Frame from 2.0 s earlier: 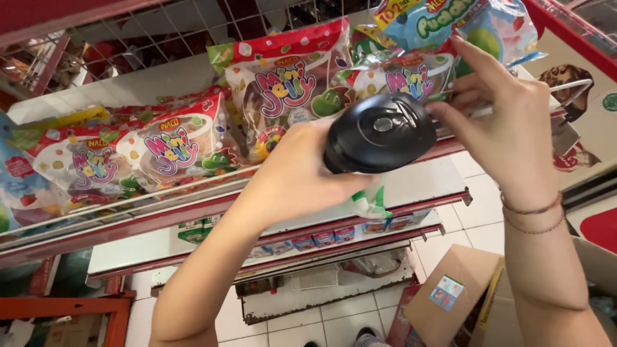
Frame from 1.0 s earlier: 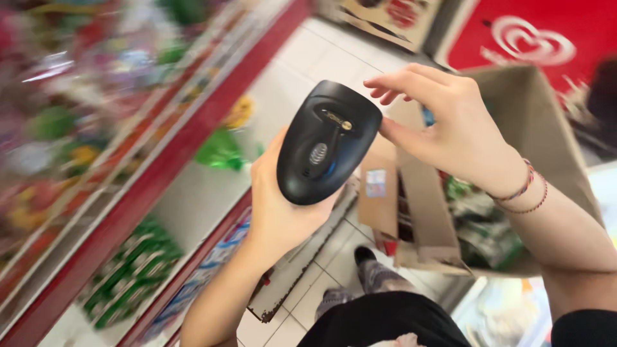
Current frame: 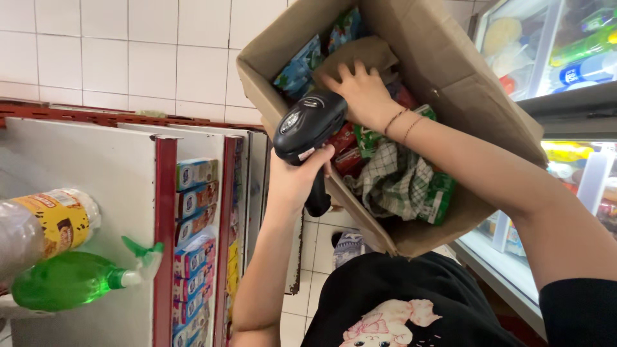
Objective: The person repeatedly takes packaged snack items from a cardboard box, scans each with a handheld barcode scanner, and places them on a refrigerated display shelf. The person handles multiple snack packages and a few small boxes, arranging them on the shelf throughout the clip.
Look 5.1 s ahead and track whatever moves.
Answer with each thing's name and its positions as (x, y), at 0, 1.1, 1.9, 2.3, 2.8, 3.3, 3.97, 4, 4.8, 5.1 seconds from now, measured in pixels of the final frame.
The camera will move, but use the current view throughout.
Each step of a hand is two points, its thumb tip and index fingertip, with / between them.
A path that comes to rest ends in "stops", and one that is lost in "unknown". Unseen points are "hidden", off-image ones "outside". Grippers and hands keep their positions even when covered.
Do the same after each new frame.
black barcode scanner: (309, 130) (336, 140) (274, 201) (248, 284) (274, 337) outside outside outside outside outside
yellow Mini Jelly bag: hidden (330, 96) (351, 194) (288, 219) (233, 242) (201, 294) outside outside outside outside
brown folded cloth: (359, 60) (394, 121) (394, 121) (394, 121) hidden hidden hidden hidden hidden hidden
left hand: (331, 150)/(325, 142) (352, 164)/(349, 152) (293, 250)/(311, 175) (285, 317)/(247, 228) outside/(251, 334) outside outside outside outside outside
right hand: (342, 107)/(329, 79) (387, 82)/(386, 82) (393, 226)/(389, 237) (321, 237)/(313, 186) (266, 248)/(258, 225) (238, 295)/(229, 275) outside outside outside outside

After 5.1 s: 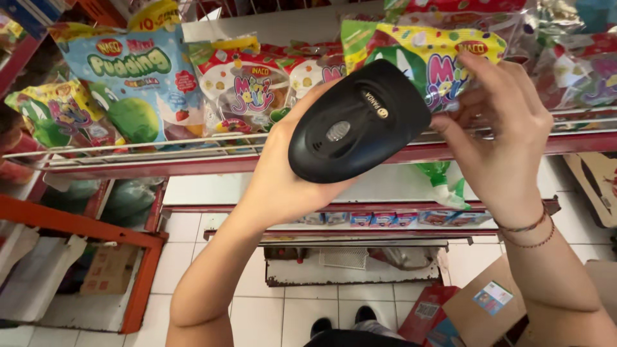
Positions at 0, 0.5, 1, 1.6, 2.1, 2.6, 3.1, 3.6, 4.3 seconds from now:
black barcode scanner: (358, 122) (360, 90) (372, 100) (371, 131) (362, 135) (313, 167) (386, 252) (500, 342) outside
yellow Mini Jelly bag: (424, 63) (423, 35) (420, 41) (422, 64) (415, 74) (395, 85) stops
left hand: (360, 169)/(351, 91) (360, 142)/(360, 64) (371, 143)/(373, 86) (355, 168)/(373, 96) (345, 177)/(359, 104) (333, 199)/(323, 172) (385, 284)/(392, 251) outside/(501, 342) outside
right hand: (439, 114)/(464, 64) (431, 86)/(453, 21) (436, 89)/(451, 30) (437, 111)/(456, 50) (444, 124)/(464, 54) (444, 178)/(491, 135) (474, 311)/(517, 303) outside (543, 340)/(539, 317)

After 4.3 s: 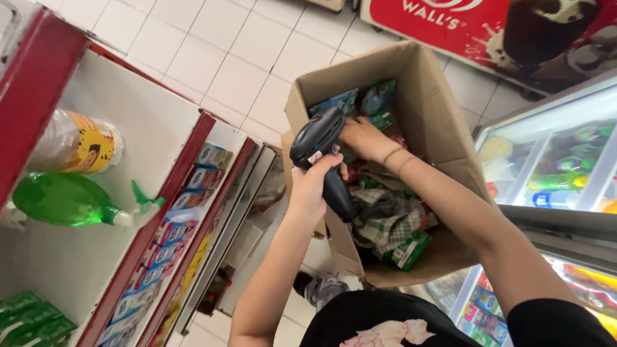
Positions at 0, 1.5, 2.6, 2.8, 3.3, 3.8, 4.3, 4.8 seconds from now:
black barcode scanner: (320, 149) (261, 282) outside outside outside outside outside outside
blue pudding bag: hidden (311, 213) (205, 256) (171, 305) outside outside outside outside
left hand: (339, 157)/(336, 147) (291, 312)/(269, 267) outside outside outside outside outside outside
right hand: (348, 144)/(332, 136) (323, 225)/(313, 191) (230, 286)/(220, 257) (223, 301)/(220, 268) outside (112, 341)/(73, 299) (50, 227)/outside (44, 17)/outside

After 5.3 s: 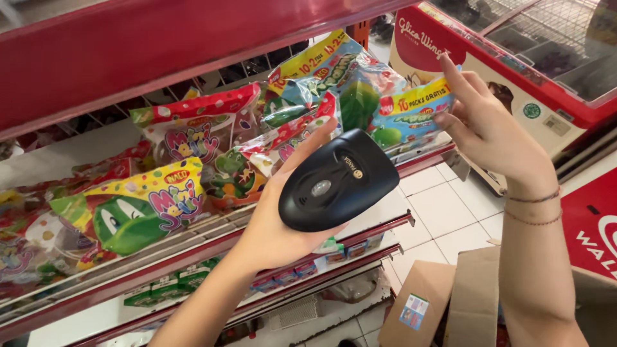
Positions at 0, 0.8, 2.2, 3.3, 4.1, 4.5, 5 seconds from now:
black barcode scanner: (336, 181) (333, 185) (491, 300) outside (287, 345) outside outside
blue pudding bag: hidden hidden hidden outside (397, 344) (326, 331) outside
left hand: (345, 226)/(344, 147) (343, 228)/(347, 168) (491, 333)/(494, 315) outside outside outside outside
right hand: (434, 122)/(441, 48) (431, 125)/(441, 96) (520, 331)/(530, 338) outside (414, 346)/(411, 323) (341, 339)/(347, 305) outside/(264, 333)

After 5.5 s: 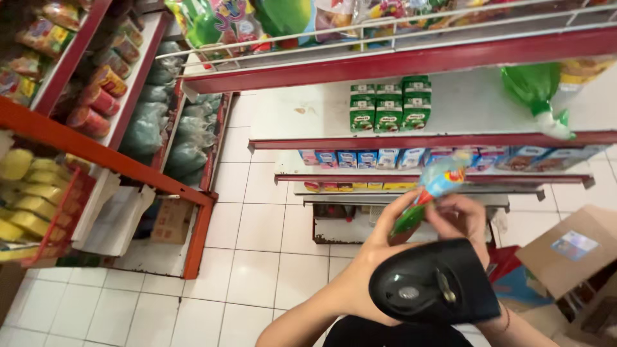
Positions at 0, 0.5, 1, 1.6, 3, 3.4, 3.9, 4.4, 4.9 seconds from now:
black barcode scanner: (432, 283) (375, 214) (339, 173) (260, 47) (275, 78) (364, 159) (523, 218) outside outside
blue pudding bag: (434, 188) (433, 156) (381, 96) outside outside outside hidden hidden hidden
left hand: (416, 314)/(433, 258) (414, 240)/(373, 169) (364, 196)/(342, 147) (275, 89)/(256, 20) (287, 110)/(269, 47) (360, 183)/(364, 156) (507, 240)/(521, 213) outside outside
right hand: (423, 231)/(425, 209) (440, 176)/(442, 125) (408, 117)/(428, 91) (335, 23)/outside (385, 66)/(396, 40) (440, 134)/(456, 112) (585, 244)/(609, 225) outside outside

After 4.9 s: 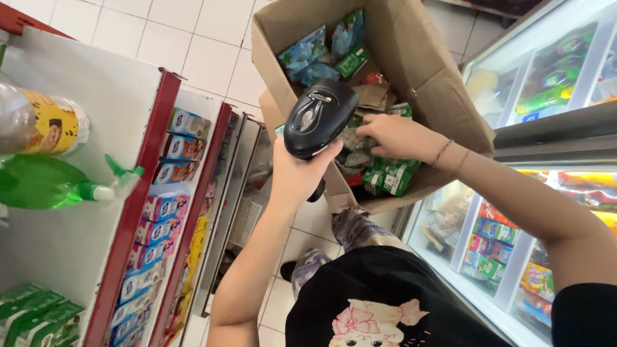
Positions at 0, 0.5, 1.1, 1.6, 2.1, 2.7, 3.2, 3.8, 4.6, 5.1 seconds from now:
black barcode scanner: (318, 120) (295, 117) (279, 133) (273, 141) (283, 183) (225, 325) (193, 295) (183, 317) outside outside
blue pudding bag: (316, 74) (316, 74) (321, 89) (322, 115) (332, 143) (270, 211) (212, 211) (166, 219) (59, 346) outside
green checkered cloth: (362, 145) (402, 101) (367, 136) (367, 136) (367, 136) (367, 136) (367, 136) hidden hidden hidden
left hand: (338, 145)/(331, 131) (319, 137)/(312, 131) (301, 151)/(294, 144) (297, 161)/(286, 138) (302, 217)/(283, 170) (236, 343)/(245, 278) (226, 311)/(196, 279) (211, 328)/(169, 321) outside outside
right hand: (373, 154)/(360, 140) (387, 125)/(385, 104) (324, 98)/(324, 93) (346, 86)/(350, 84) (367, 94)/(344, 106) (299, 214)/(265, 150) (230, 194)/(221, 180) (194, 213)/(181, 184) (178, 300)/(118, 311) outside

